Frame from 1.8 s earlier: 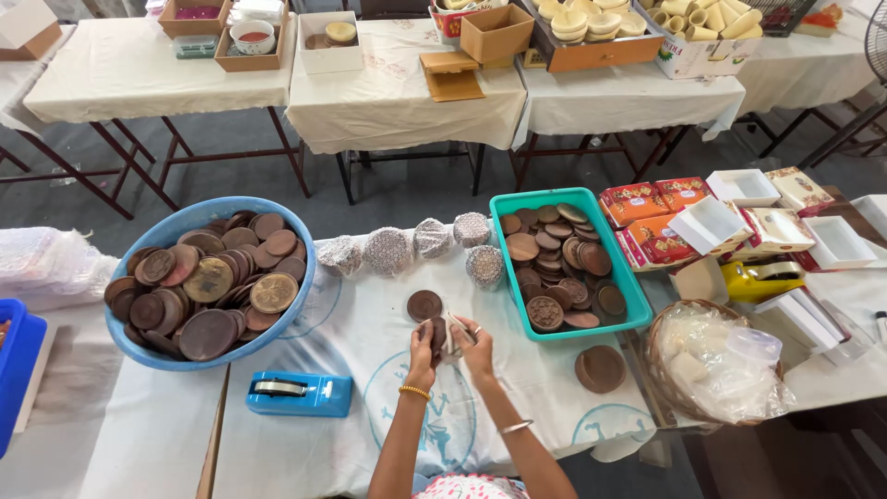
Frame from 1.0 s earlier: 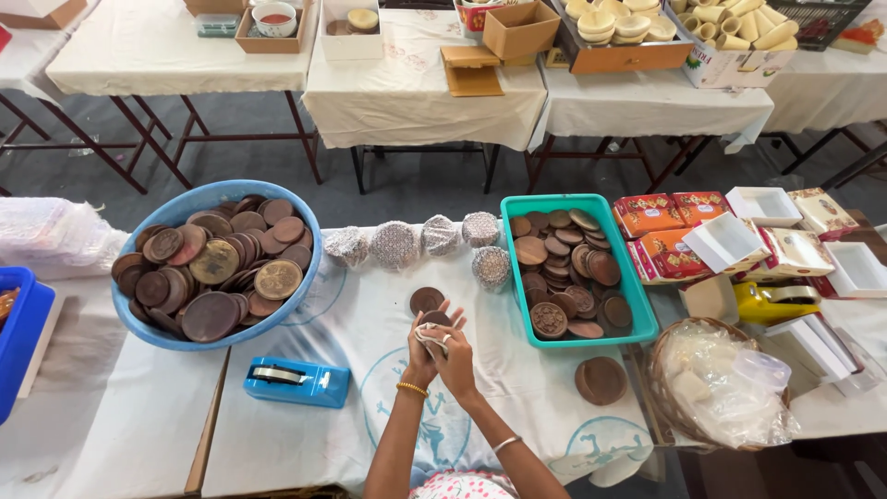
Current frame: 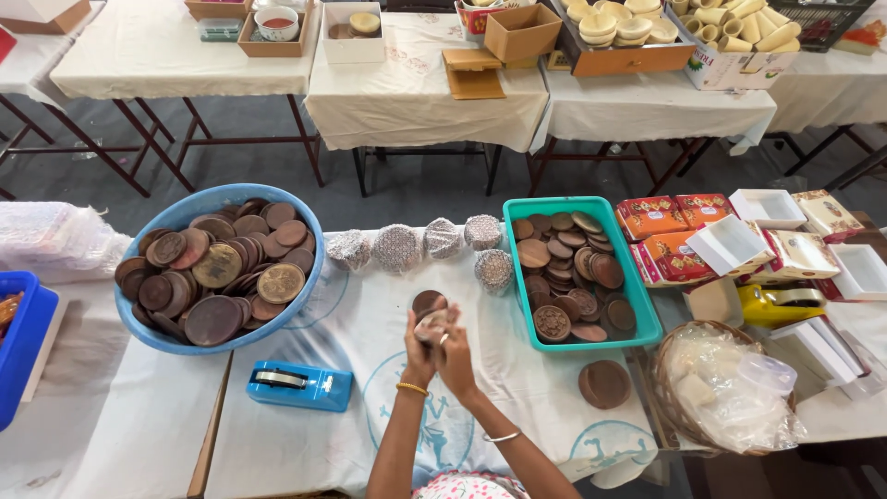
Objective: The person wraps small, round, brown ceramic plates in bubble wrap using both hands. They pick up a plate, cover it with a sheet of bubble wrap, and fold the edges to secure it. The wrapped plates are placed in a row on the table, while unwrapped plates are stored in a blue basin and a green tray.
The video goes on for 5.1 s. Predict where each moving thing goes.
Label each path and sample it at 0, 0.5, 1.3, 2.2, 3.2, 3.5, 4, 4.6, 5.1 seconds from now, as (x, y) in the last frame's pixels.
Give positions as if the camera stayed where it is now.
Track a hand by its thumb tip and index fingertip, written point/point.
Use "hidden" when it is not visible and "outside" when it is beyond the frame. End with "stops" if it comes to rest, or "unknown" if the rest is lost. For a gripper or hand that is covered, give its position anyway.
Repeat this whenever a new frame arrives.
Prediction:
small brown ceramic plate stack: (427, 327) (422, 329) (436, 342) (422, 342) (441, 340) (439, 338) (428, 347) (417, 345) (423, 348)
small beige wiping cloth: (434, 326) (440, 324) (446, 323) (449, 364) (543, 368) (552, 365) (542, 384) stops
left hand: (409, 309)/(443, 298) (399, 312)/(427, 297) (420, 321)/(443, 306) (404, 325)/(422, 315) (442, 347)/(431, 327) (446, 351)/(441, 339) (365, 385)/(356, 375) outside outside
right hand: (433, 339)/(422, 329) (441, 340)/(430, 325) (451, 333)/(439, 318) (450, 373)/(439, 360) (540, 371)/(543, 360) (541, 376)/(538, 369) (448, 357)/(448, 337) (415, 373)/(403, 340) (417, 375)/(419, 342)

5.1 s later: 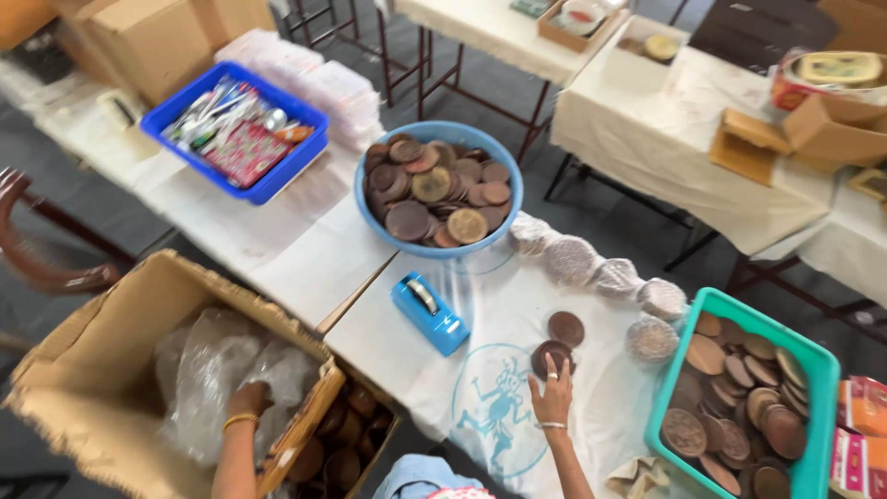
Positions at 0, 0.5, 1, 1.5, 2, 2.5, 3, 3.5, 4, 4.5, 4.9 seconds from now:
small brown ceramic plate stack: (550, 359) (553, 361) (564, 362) (575, 363) (575, 355) (560, 353) stops
round brown ceramic plate: (565, 328) (565, 328) (565, 328) (565, 328) (565, 328) (565, 328) (565, 328) (565, 322) (686, 385) stops
clear bubble wrap sheet: (243, 377) (177, 276) (577, 342) (614, 328) (500, 264) (443, 252) (463, 324) (451, 342) (458, 351) (545, 344) (561, 338)
left hand: (276, 401)/(269, 387) (234, 294)/(218, 289) (556, 358)/(562, 288) (584, 284)/(591, 293) (604, 301)/(610, 305) (559, 283)/(562, 286) (526, 343)/(537, 334) (502, 368)/(511, 357) (514, 385)/(525, 381) (556, 284)/(560, 286) (552, 252)/(548, 254)
right hand: (529, 375)/(550, 351) (538, 342)/(566, 317) (591, 350)/(592, 351) (680, 375)/(675, 365) (523, 344)/(560, 321) (526, 352)/(558, 342) (559, 328)/(581, 331) (560, 319)/(573, 329) (652, 368)/(643, 366) (565, 375)/(574, 388) (611, 354)/(602, 364)

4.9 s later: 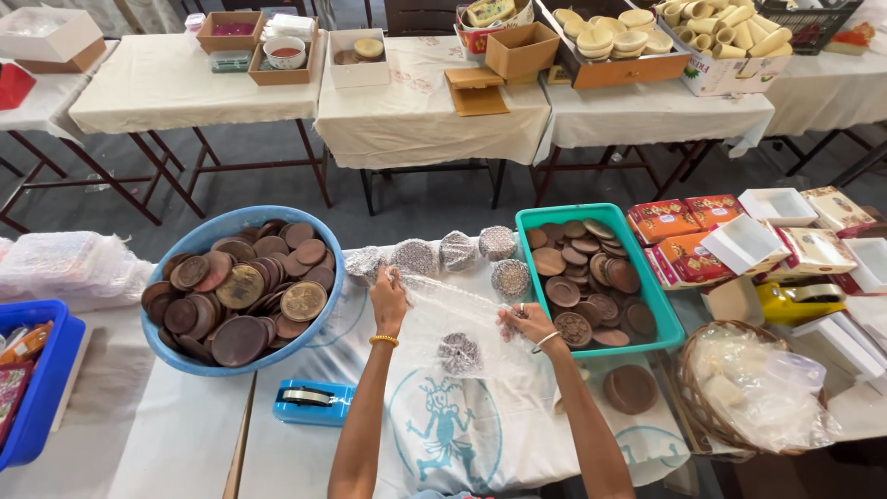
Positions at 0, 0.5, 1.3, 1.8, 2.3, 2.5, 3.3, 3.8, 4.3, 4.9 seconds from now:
small brown ceramic plate stack: (457, 352) (457, 352) (457, 352) (447, 342) (451, 351) (450, 353) (447, 367) (465, 374) (474, 359) (471, 378)
clear bubble wrap sheet: (457, 330) (451, 352) (457, 355) (446, 358) (439, 361) (437, 363) (433, 374) (458, 382) (471, 366) (467, 377)
left hand: (399, 269)/(398, 272) (410, 328)/(412, 332) (425, 349)/(415, 357) (414, 339)/(407, 328) (399, 345)/(395, 362) (420, 354)/(408, 367) (402, 363)/(394, 372) (473, 397)/(464, 340) (479, 394)/(467, 337) (464, 379)/(463, 385)
right hand: (500, 311)/(501, 322) (492, 308)/(492, 315) (480, 310)/(489, 305) (444, 371)/(442, 330) (457, 381)/(442, 332) (458, 383)/(443, 334) (457, 392)/(442, 342) (474, 406)/(464, 354) (483, 382)/(470, 336) (476, 346)/(464, 369)

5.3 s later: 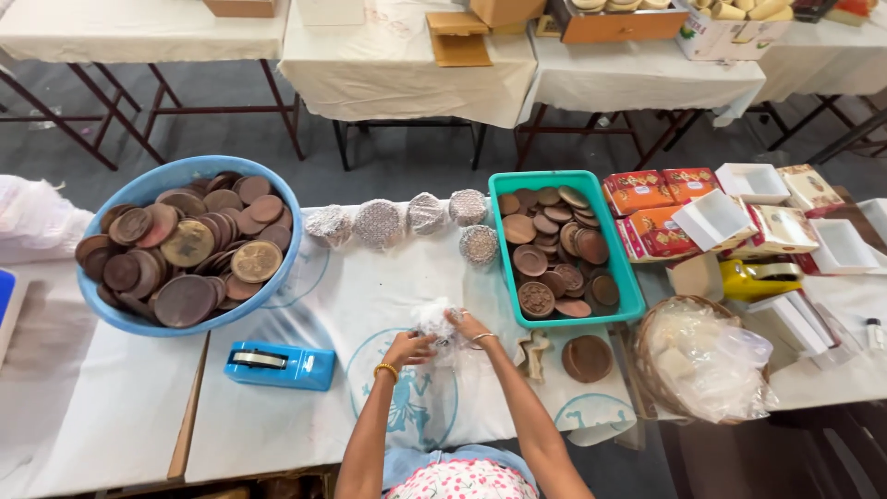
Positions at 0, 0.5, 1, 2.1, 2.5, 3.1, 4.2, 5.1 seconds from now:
clear bubble wrap sheet: (437, 328) (434, 328) (439, 348) (443, 340) (434, 336) (433, 338) (431, 329) (439, 348)
left hand: (434, 335)/(430, 337) (441, 340)/(408, 306) (410, 333)/(412, 328) (453, 295)/(448, 286) (432, 314)/(403, 319) (426, 311)/(427, 313) (435, 333)/(410, 304) (433, 332)/(432, 322)
right hand: (441, 316)/(444, 320) (444, 321)/(470, 290) (458, 312)/(462, 300) (436, 325)/(442, 318) (431, 323)/(446, 317) (434, 327)/(457, 308) (432, 335)/(429, 300) (449, 336)/(444, 330)

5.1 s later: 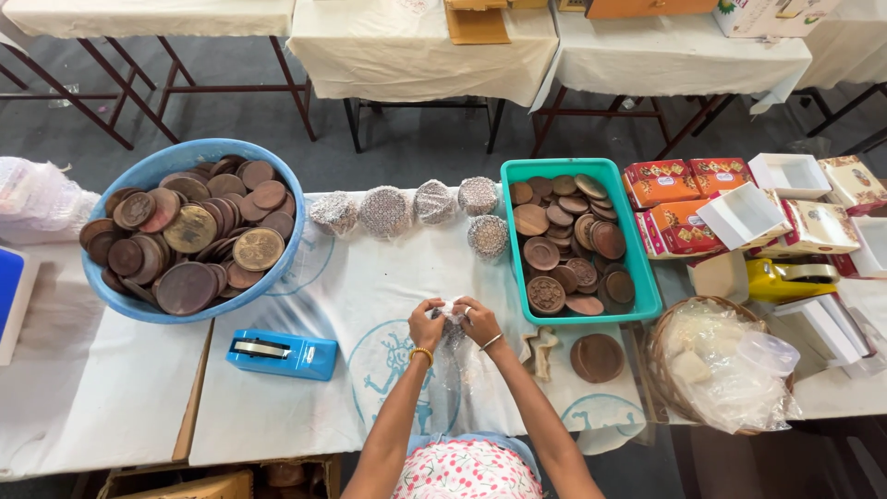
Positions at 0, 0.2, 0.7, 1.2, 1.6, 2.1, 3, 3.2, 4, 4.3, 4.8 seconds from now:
left hand: (443, 311)/(442, 302) (442, 294)/(439, 294) (456, 314)/(435, 300) (458, 312)/(435, 301) (459, 322)/(436, 300) (448, 320)/(441, 302) (451, 310)/(443, 302) (450, 306)/(441, 297) (449, 301)/(444, 286) (452, 311)/(447, 295) (451, 321)/(452, 296)
right hand: (459, 316)/(454, 310) (458, 328)/(451, 314) (455, 304)/(476, 303) (454, 308)/(472, 311) (451, 320)/(470, 318) (449, 315)/(468, 314) (446, 319)/(465, 310) (447, 315)/(469, 304) (445, 307)/(464, 304) (448, 313)/(468, 307) (455, 320)/(471, 312)

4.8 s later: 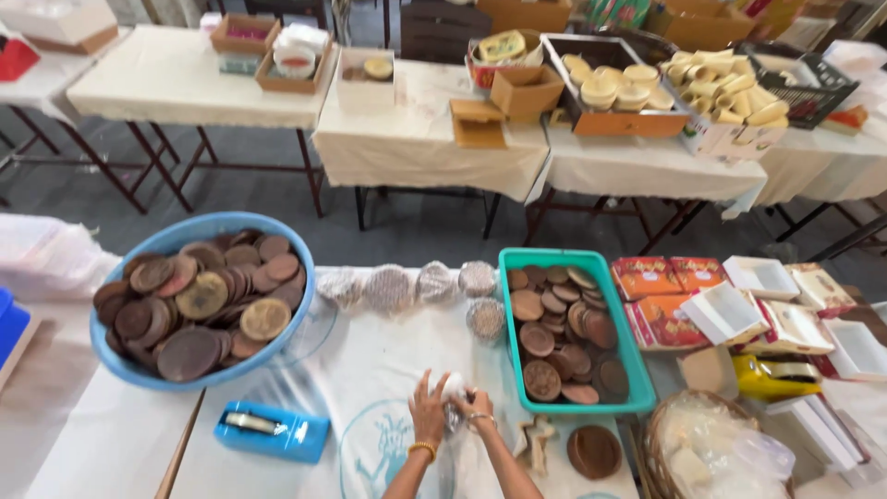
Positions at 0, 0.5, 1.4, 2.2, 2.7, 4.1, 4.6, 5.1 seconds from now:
strip of clear tape: hidden hidden hidden (286, 404) (332, 415) (456, 384) hidden hidden
left hand: (445, 397)/(447, 370) (436, 407)/(446, 385) (441, 403)/(444, 378) (470, 419)/(461, 388) (468, 424)/(463, 391) (477, 437)/(459, 394) (480, 433)/(459, 395) (479, 425)/(446, 391)
right hand: (448, 396)/(464, 389) (449, 392)/(469, 387) (447, 379)/(467, 359) (286, 404)/(297, 408) (332, 422)/(343, 427) (450, 387)/(458, 389) (454, 389)/(473, 380) (463, 395)/(482, 397)

